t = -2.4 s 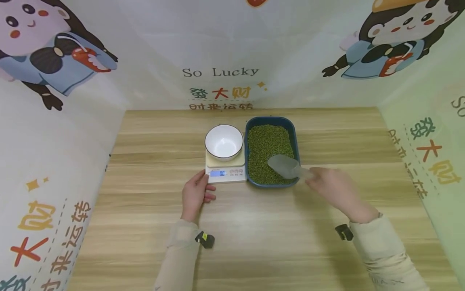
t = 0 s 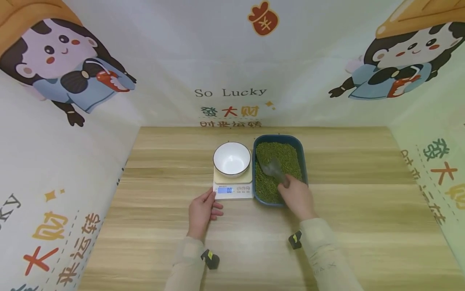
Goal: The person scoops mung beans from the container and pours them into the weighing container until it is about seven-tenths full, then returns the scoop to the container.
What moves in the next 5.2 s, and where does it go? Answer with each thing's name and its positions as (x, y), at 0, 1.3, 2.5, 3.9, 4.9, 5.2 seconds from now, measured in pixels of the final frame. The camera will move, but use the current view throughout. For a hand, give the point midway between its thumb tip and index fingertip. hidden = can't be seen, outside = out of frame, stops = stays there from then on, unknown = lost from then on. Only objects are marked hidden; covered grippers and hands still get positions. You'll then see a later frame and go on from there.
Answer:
translucent plastic scoop: (275, 170) (274, 160) (283, 152) (278, 148) (251, 154) (246, 160)
right hand: (272, 178) (274, 174) (279, 172) (280, 168) (262, 169) (259, 173)

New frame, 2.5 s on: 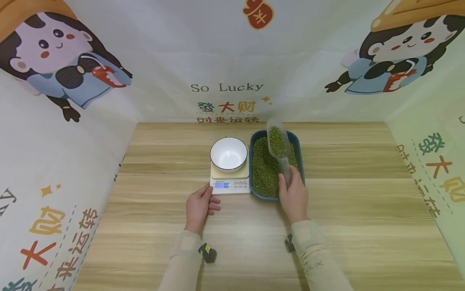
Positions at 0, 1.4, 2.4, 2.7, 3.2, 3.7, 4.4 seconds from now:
translucent plastic scoop: (280, 147) (274, 143) (247, 148) (243, 155) (239, 163) (237, 165) (241, 167)
right hand: (276, 168) (276, 163) (258, 164) (255, 167) (249, 168) stops

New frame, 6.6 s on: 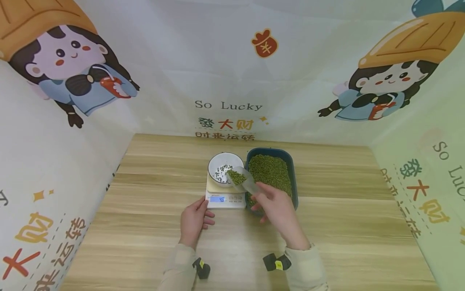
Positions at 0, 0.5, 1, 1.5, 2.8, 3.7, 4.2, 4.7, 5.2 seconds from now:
right hand: (249, 184) (251, 184) (247, 184) (246, 184) (246, 183) (243, 185) stops

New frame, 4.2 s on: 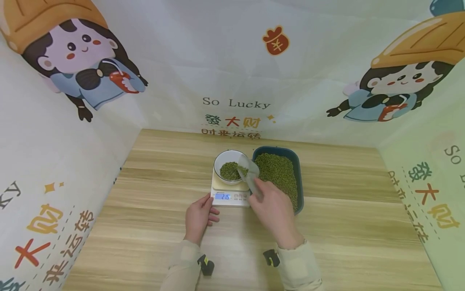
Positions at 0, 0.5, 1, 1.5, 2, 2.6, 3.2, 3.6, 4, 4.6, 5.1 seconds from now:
translucent plastic scoop: (249, 171) (247, 171) (247, 171) (281, 178) (298, 195) (294, 199) (282, 190) (277, 185) (275, 178) (274, 176) (274, 171)
right hand: (248, 182) (246, 183) (247, 183) (287, 179) (303, 186) (296, 194) (280, 198) (276, 198) (271, 192) (270, 186) (272, 184)

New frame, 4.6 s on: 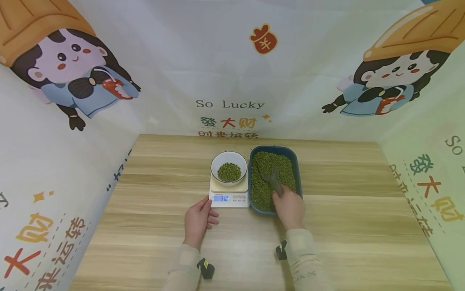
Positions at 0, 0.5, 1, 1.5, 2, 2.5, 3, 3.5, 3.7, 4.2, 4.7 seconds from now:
translucent plastic scoop: (272, 175) (271, 171) (271, 167) (273, 165) (282, 160) (289, 160) (295, 154) (287, 151) (284, 151) (266, 158) (252, 171)
right hand: (268, 186) (270, 184) (271, 183) (271, 183) (276, 181) (284, 180) (291, 179) (288, 173) (286, 173) (273, 176) (262, 182)

